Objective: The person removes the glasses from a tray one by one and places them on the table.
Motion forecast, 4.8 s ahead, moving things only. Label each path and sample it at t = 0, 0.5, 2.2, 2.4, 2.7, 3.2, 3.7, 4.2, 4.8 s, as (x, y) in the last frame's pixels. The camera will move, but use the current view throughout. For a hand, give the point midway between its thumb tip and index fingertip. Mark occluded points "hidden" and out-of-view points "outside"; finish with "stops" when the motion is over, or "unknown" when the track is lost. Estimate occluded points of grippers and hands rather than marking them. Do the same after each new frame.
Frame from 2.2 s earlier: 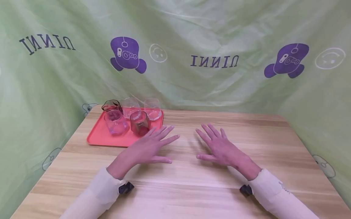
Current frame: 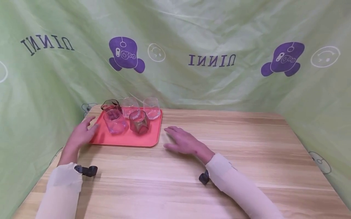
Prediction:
red plastic tray: (126, 128) (126, 128) (126, 129) (126, 129) (126, 128) (128, 128) (138, 130) (151, 130) (162, 130)
smoky gray faceted glass: (139, 123) (139, 123) (139, 123) (139, 123) (139, 122) (142, 122) (152, 124) (165, 124) (177, 125)
pale purple faceted glass: (115, 122) (115, 122) (116, 122) (115, 122) (116, 122) (118, 122) (128, 123) (141, 124) (152, 124)
left hand: (94, 119) (96, 123) (91, 127) (91, 128) (91, 128) (94, 128) (103, 129) (117, 130) (129, 130)
right hand: (164, 137) (158, 135) (155, 135) (155, 135) (155, 135) (158, 136) (168, 137) (181, 139) (194, 140)

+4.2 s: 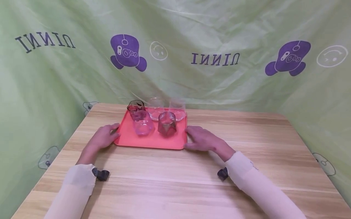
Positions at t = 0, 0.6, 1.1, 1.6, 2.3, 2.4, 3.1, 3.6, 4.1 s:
red plastic tray: (152, 130) (164, 129) stops
smoky gray faceted glass: (167, 124) (179, 125) stops
pale purple faceted glass: (143, 123) (154, 123) stops
left hand: (118, 129) (130, 129) (132, 130) (133, 129) (137, 135) stops
right hand: (183, 139) (196, 139) (199, 139) (197, 133) (186, 125) (185, 125) (181, 123) stops

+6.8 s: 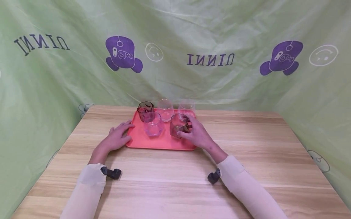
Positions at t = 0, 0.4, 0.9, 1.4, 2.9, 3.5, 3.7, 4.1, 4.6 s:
smoky gray faceted glass: (179, 126) (183, 124) (192, 124) (203, 122) (214, 118) stops
right hand: (180, 125) (182, 123) (194, 124) (206, 121) (217, 116) (218, 115) (218, 115) (219, 111) (201, 117)

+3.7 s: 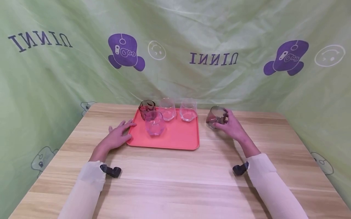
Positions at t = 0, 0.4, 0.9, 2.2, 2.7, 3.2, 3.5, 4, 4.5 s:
right hand: (220, 115) (221, 110) (203, 117) (168, 123) (162, 122) (159, 122) (157, 122) (154, 120) (153, 120)

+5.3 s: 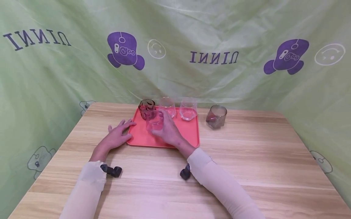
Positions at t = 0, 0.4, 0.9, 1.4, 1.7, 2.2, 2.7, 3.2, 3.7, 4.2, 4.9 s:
pale purple faceted glass: (155, 122) (158, 123) (169, 121) (184, 122) (193, 120) (210, 118) (225, 117) (238, 116) (243, 115) (242, 115) (239, 116)
right hand: (154, 120) (156, 121) (167, 119) (183, 121) (194, 118) (210, 116) (226, 115) (240, 113) (248, 112) (246, 113) (243, 113)

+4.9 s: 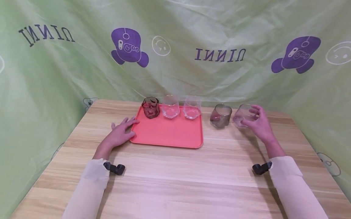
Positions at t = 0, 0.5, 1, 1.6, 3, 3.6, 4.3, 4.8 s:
right hand: (249, 113) (248, 113) (249, 113) (250, 113) (236, 101) (213, 103) (202, 103) (197, 104)

